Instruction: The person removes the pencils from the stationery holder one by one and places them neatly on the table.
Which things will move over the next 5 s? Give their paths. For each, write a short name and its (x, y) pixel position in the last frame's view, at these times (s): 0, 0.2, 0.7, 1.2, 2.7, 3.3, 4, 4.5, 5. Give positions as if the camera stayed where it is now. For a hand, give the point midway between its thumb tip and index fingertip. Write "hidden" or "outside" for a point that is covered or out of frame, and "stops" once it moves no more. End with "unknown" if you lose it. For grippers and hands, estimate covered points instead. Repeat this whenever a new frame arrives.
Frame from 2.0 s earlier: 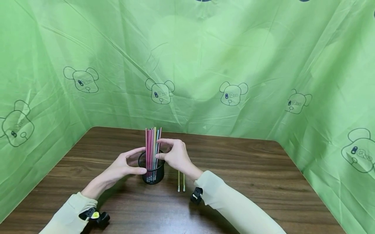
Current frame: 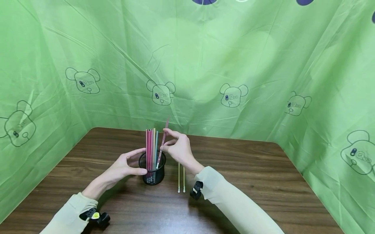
pink patterned pencil: (163, 143) (165, 140) (171, 137) (180, 142) (191, 167) (191, 169) stops
right hand: (160, 138) (162, 134) (169, 131) (177, 136) (189, 163) (188, 165) (187, 166) (187, 168) (186, 171)

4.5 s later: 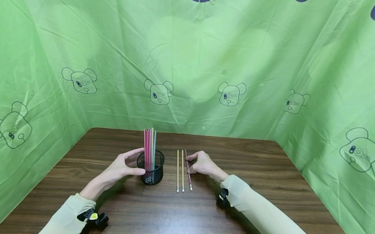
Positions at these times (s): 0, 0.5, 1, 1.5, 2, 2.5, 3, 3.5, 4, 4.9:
right hand: (186, 168) (185, 171) (185, 171) (185, 170) (185, 170) (186, 169) (184, 165) (173, 158) (160, 153) (152, 153)

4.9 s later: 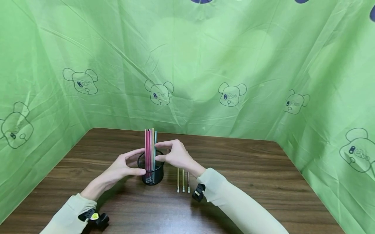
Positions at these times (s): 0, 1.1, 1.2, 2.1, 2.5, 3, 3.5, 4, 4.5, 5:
light blue pencil: (155, 156) (155, 154) (155, 153) (156, 150) (156, 148) (157, 146) (160, 143) (163, 139) (171, 140) (182, 147)
right hand: (152, 153) (151, 153) (151, 153) (151, 150) (151, 146) (153, 144) (155, 141) (160, 136) (168, 138) (179, 144)

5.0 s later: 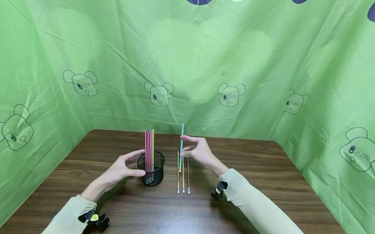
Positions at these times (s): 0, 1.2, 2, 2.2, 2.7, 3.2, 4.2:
light blue pencil: (182, 148) (194, 165) (194, 168) (195, 169) stops
right hand: (179, 145) (193, 164) (192, 167) (191, 168) (191, 170) (192, 172) (191, 173)

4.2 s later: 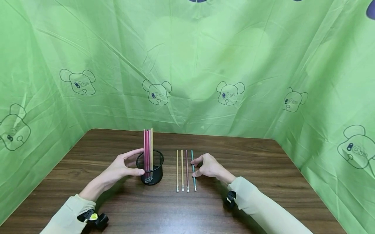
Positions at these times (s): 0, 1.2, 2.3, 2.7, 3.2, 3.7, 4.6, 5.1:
right hand: (190, 171) (190, 170) (179, 163) (172, 160) (161, 154) (153, 150) (150, 150) (149, 150)

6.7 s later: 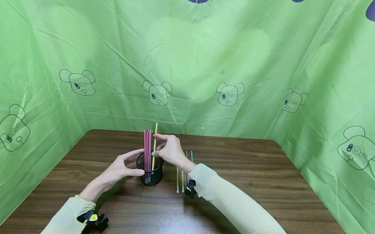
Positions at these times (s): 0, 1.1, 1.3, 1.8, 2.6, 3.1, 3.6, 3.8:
yellow pencil: (155, 146) (159, 141) (162, 138) (169, 134) (189, 151) (197, 162) (199, 166) (199, 167)
right hand: (150, 145) (154, 138) (157, 134) (165, 130) (186, 148) (194, 159) (195, 164) (195, 165)

